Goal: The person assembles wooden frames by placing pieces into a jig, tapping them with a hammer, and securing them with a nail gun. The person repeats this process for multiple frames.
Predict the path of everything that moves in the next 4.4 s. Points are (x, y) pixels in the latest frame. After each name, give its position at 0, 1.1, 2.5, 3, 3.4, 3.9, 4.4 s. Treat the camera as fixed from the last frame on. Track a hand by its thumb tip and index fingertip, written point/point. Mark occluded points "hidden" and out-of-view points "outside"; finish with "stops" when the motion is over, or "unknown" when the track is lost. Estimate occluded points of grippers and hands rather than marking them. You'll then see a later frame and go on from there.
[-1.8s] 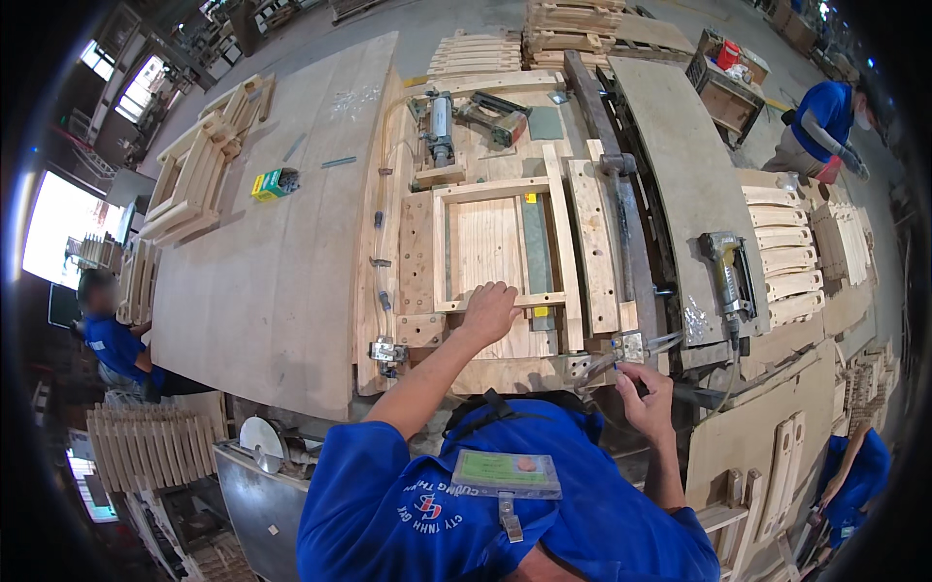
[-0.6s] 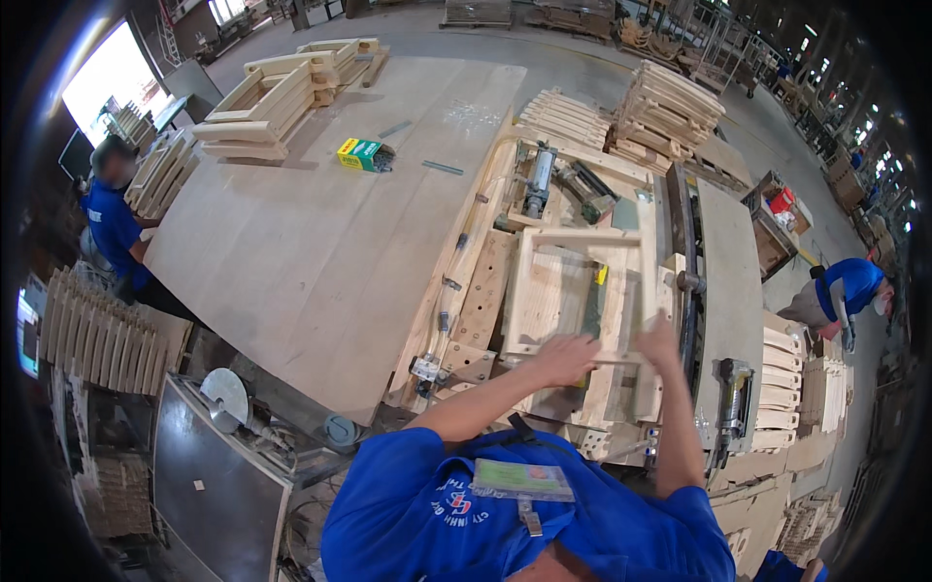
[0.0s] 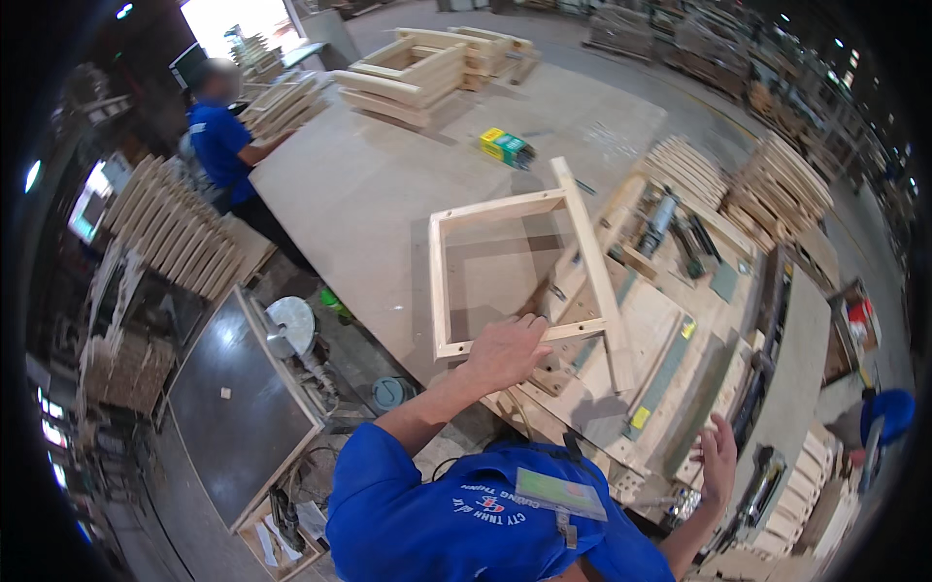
wooden frame: (517, 276) (296, 322) stops
wooden frame: hidden hidden outside (692, 381) (641, 346) (640, 352) (647, 349)
left hand: (549, 352)/(535, 337) (574, 323)/(575, 312) (667, 579)/(682, 572) (640, 436)/(649, 424) (611, 396)/(616, 386) (606, 402)/(612, 391) (582, 379)/(588, 367)
right hand: (705, 429)/(712, 413) (623, 501)/(638, 485) outside (741, 391)/(761, 402) (690, 351)/(706, 360) (661, 382)/(685, 365) (612, 416)/(626, 399)

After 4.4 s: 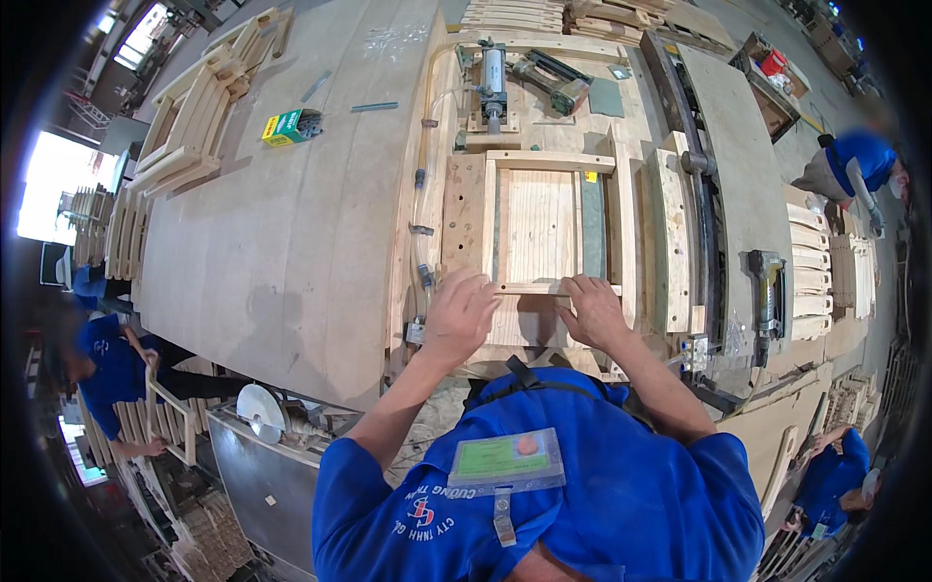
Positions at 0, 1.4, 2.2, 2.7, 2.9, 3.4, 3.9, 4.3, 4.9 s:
metal hammer: (698, 196) (691, 196) (646, 328) (861, 175) (638, 172) (636, 165) (675, 180) (676, 193) (676, 196)
grey pneumatic nail gun: (767, 294) (767, 294) (767, 294) (767, 294) (767, 294) (767, 294) (767, 294) (767, 294) (753, 273)
left hand: (500, 304)/(498, 290) (565, 264)/(561, 259) (574, 265)/(567, 263) (567, 265)/(559, 265) (578, 267)/(569, 266) (581, 268)/(571, 263) (569, 267)/(561, 266) (580, 284)/(572, 289) (618, 284)/(600, 283)
right hand: (563, 311)/(567, 285) (683, 233)/(685, 229) (640, 374)/(636, 374) (821, 175)/(772, 161) (641, 205)/(640, 219) (641, 206)/(643, 219) (678, 224)/(690, 224) (688, 248)/(702, 234) (747, 260)/(768, 256)

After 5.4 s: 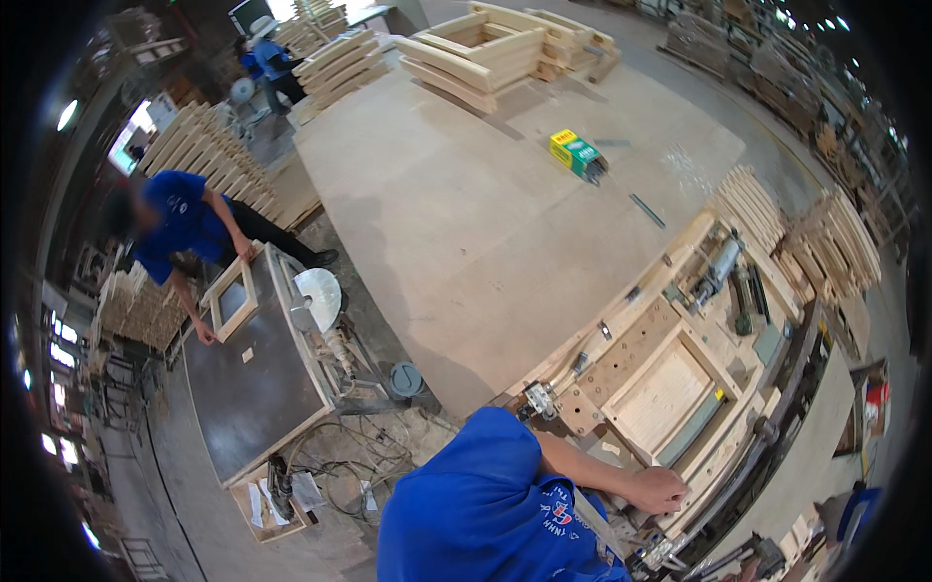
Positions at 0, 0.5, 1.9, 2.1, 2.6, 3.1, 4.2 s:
grey pneumatic nail gun: (757, 557) (695, 514) (757, 412) (761, 403) (760, 387) (705, 322) (656, 406)
left hand: (676, 505)/(672, 498) (659, 527)/(641, 520) (724, 438)/(710, 443) (729, 428)/(717, 433) (735, 419)/(723, 422) (699, 361)/(698, 363) (654, 444)/(660, 448)
right hand: (758, 556)/(748, 558) (682, 512)/(681, 513) (748, 415)/(747, 421) (752, 402)/(751, 412) (751, 393)/(753, 397) (697, 342)/(702, 331) (648, 423)/(656, 399)

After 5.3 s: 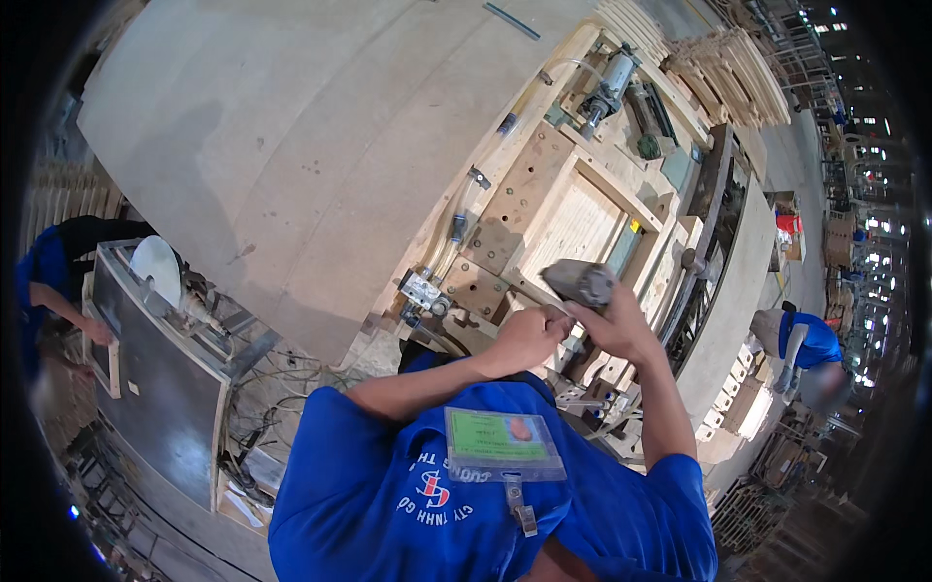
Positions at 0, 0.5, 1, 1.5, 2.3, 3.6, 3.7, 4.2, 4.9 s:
wooden frame: (590, 240) (590, 240) (586, 242) (575, 240) (585, 238) (293, 141) (275, 119) (159, 55) (159, 55)
wooden frame: hidden hidden hidden (611, 558) (611, 558) hidden hidden hidden (546, 563)
grey pneumatic nail gun: (578, 287) (711, 377) (692, 385) stops
left hand: (562, 319)/(562, 326) (501, 296)/(499, 295) (552, 310)/(554, 290) (549, 305)/(552, 283) (553, 309)/(555, 295) (362, 199)/(336, 180) (319, 163)/(296, 151) (420, 126)/(409, 109) (594, 371)/(595, 363)
right hand: (567, 308)/(572, 281) (702, 382)/(722, 369) (664, 394)/(678, 383) (605, 431)/(607, 421) (604, 302)/(625, 298) (653, 358)/(659, 335) (656, 360)/(663, 338) (593, 387)/(603, 363) (586, 527)/(597, 525)

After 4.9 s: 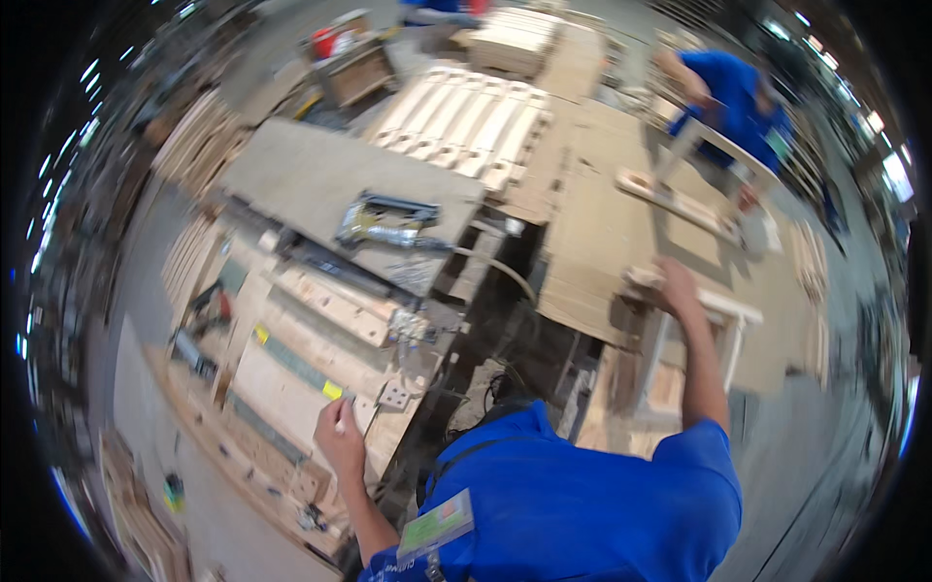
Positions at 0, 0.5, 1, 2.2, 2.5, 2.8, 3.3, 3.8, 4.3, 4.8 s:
wooden frame: (684, 349) (566, 341) (386, 320) (260, 417) (262, 414) (253, 419) (241, 427) (248, 423) (254, 417) (254, 418)
metal air valve lever: (409, 327) (409, 327) (409, 327) (409, 327) (409, 327) (409, 327) (409, 327) (409, 327) (389, 350) (376, 378)
left hand: (342, 413)/(339, 409) (372, 394)/(371, 394) (316, 447)/(312, 448) (332, 417)/(323, 415) (331, 422)/(320, 421) (328, 426)/(318, 420) (300, 463)/(289, 459) (313, 411)/(313, 409) stops
right hand: (640, 285)/(640, 265) (539, 326)/(539, 302) (351, 258)/(363, 230) (276, 341)/(295, 313) (291, 346)/(298, 311) (325, 400)/(308, 381) (337, 424)/(323, 410) (404, 312)/(398, 291) (389, 343)/(373, 333) (363, 356)/(352, 340)

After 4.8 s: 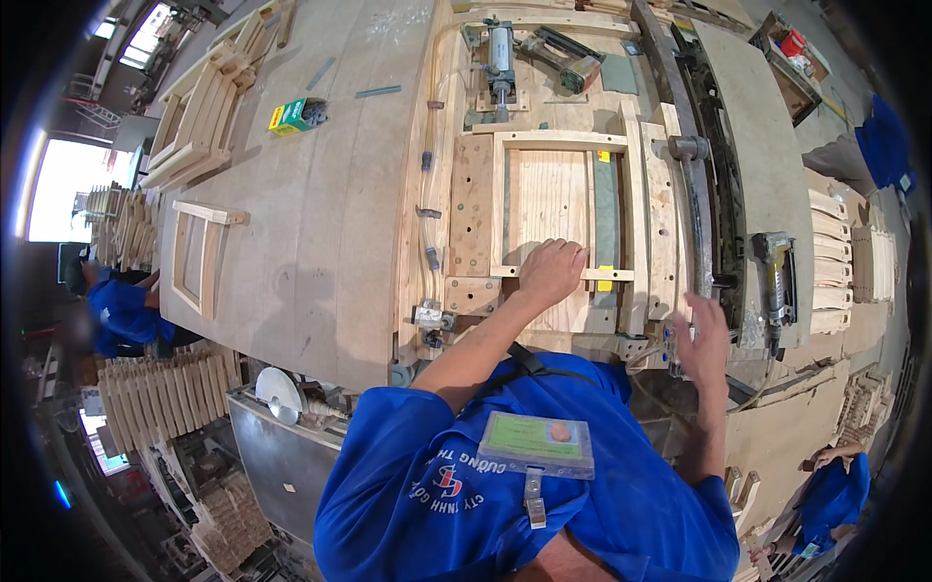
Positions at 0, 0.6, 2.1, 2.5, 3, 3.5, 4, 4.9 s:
wooden frame: (568, 208) (572, 208) (572, 204) (587, 203) (578, 199) (569, 190) (572, 185) (573, 207)
metal hammer: (696, 182) (696, 181) (727, 59) (585, 107) (611, 124) (626, 139) (614, 195) (696, 171)
left hand: (586, 252)/(577, 255) (587, 250)/(578, 254) (621, 258)/(605, 267) (630, 261)/(611, 270) (630, 247)/(613, 258) (625, 252)/(612, 250) (623, 250)/(609, 251) (611, 260)/(594, 263)
right hand: (684, 315)/(693, 294) (690, 212)/(693, 210) (736, 135)/(704, 174) (613, 150)/(611, 164) (617, 123)/(625, 151) (660, 178)/(668, 203) (639, 197)/(649, 218) (684, 205)/(693, 214)

